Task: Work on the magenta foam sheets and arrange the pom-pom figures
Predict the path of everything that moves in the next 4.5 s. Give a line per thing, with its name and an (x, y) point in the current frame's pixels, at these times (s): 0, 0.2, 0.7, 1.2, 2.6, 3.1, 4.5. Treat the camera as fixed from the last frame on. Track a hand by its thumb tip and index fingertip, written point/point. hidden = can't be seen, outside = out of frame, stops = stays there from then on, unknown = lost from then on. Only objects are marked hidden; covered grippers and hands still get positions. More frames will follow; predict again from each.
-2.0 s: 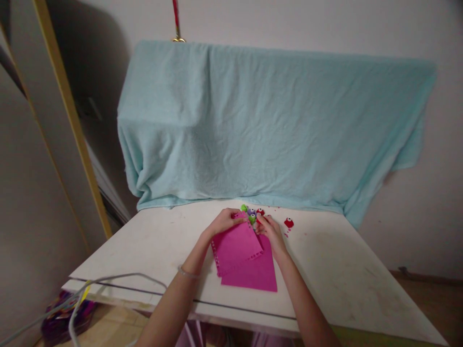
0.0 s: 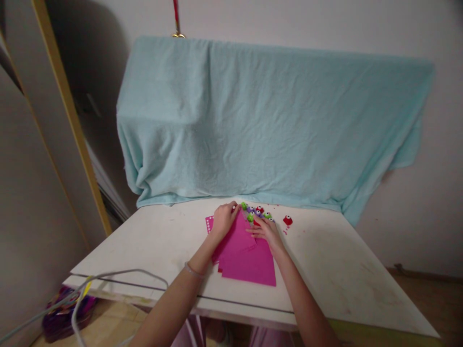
right hand: (253, 215)/(254, 219) (255, 214)/(255, 218) (256, 214)/(253, 221) (252, 216)/(252, 225) (248, 220)/(249, 226) (245, 226)/(246, 228) (243, 230)/(245, 230)

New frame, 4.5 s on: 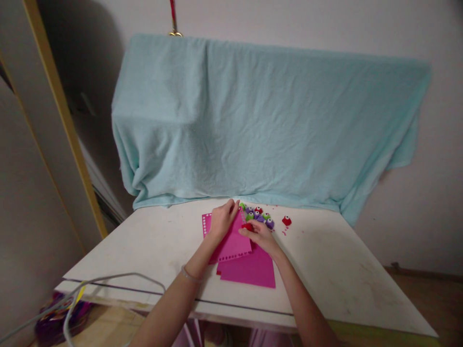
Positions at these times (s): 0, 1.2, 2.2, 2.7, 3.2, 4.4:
red frog-shaped craft punch: (247, 227) (248, 227) (248, 226) (255, 221) stops
right hand: (241, 231)/(244, 231) (243, 229)/(244, 230) (243, 228)/(242, 228) (250, 219)/(249, 221) (255, 215)/(252, 218) (253, 216)/(252, 218)

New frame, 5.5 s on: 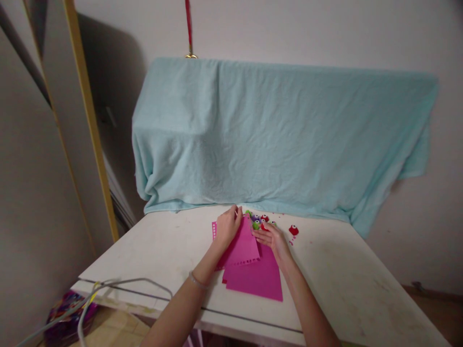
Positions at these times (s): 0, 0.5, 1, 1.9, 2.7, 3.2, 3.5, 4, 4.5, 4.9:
small magenta sheet with punched border: (238, 242) (258, 214) (266, 207) (253, 207) (247, 207) stops
red frog-shaped craft punch: (264, 227) (284, 221) (288, 219) (284, 218) (278, 220) (271, 220) (270, 220) stops
left hand: (241, 210)/(239, 213) (236, 207)/(230, 201) (257, 217)/(260, 237) (261, 221)/(260, 231) (254, 220)/(254, 237) (255, 220)/(253, 239) (255, 218)/(256, 236) (256, 218)/(256, 233) (254, 218)/(252, 236) (253, 218)/(252, 235)
right hand: (264, 223)/(263, 224) (285, 219)/(282, 218) (291, 219)/(287, 217) (288, 218)/(284, 215) (280, 215)/(277, 218) (275, 218)/(272, 219) (272, 219)/(269, 218) (265, 222)/(263, 220) stops

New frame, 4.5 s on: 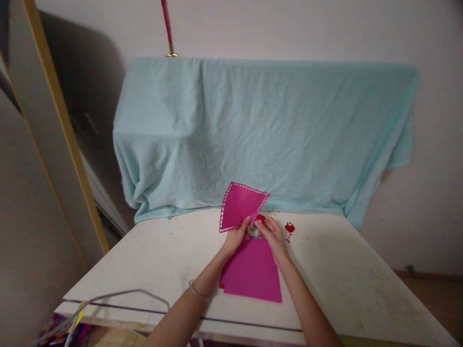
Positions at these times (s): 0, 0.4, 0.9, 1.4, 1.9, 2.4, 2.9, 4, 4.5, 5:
small magenta sheet with punched border: (242, 206) (241, 205) (242, 205) (242, 206) (242, 204) (243, 205) (244, 204) (251, 203) (252, 204) (253, 206)
left hand: (248, 219)/(248, 237) (247, 218)/(247, 236) (247, 219)/(247, 235) (247, 218)/(247, 235) (248, 217)/(246, 234) (248, 217)/(247, 234) (250, 218)/(249, 234) (255, 222)/(252, 228) (254, 223)/(253, 219) (253, 224)/(253, 219)

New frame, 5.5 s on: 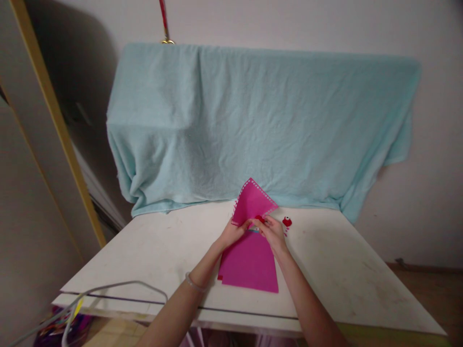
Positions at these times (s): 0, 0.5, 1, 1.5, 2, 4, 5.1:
red frog-shaped craft punch: (260, 219) (262, 220) (259, 224) (259, 224) (259, 225) (263, 228) (265, 229)

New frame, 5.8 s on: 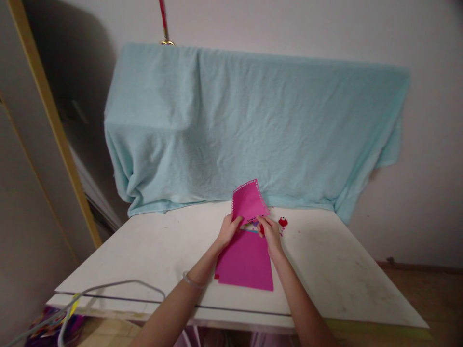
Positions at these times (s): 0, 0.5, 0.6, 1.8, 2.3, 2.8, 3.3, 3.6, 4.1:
right hand: (259, 216)/(259, 226) (252, 219)/(255, 232) (252, 219)/(255, 232) (258, 215)/(256, 229) (248, 222)/(248, 227) (250, 220)/(250, 224) (253, 218)/(252, 223) stops

